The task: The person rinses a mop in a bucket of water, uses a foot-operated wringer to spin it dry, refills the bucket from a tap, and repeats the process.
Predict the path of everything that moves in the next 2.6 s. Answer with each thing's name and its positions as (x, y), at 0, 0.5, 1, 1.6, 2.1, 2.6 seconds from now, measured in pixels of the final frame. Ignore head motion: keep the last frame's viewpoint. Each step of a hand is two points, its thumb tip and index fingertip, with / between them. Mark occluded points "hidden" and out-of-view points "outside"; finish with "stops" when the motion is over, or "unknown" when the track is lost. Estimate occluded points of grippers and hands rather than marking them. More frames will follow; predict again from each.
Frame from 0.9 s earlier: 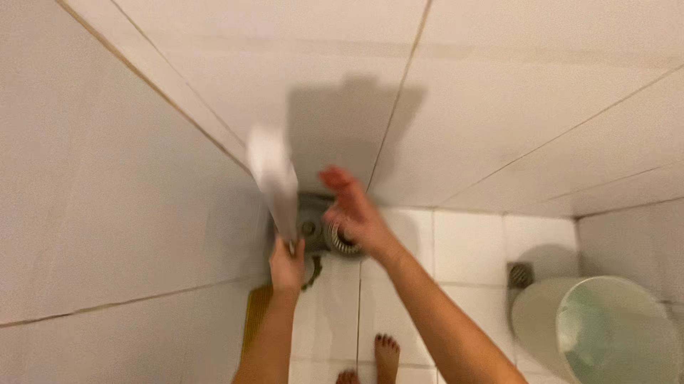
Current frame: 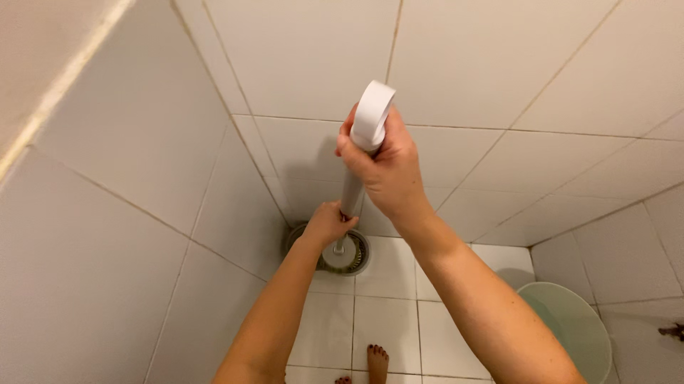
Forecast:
spin mop with white and gray handle: (354, 190) (358, 208) (353, 198) (369, 206) (351, 203) (350, 220)
left hand: (357, 222)/(347, 220) (362, 224)/(356, 218) (372, 208)/(357, 189) (377, 198)/(376, 198) (365, 209)/(349, 189) (359, 230)/(348, 233)
right hand: (341, 141)/(351, 124) (350, 179)/(358, 169) (341, 183)/(351, 167) (357, 183)/(366, 176) (340, 184)/(346, 169) (341, 198)/(339, 205)

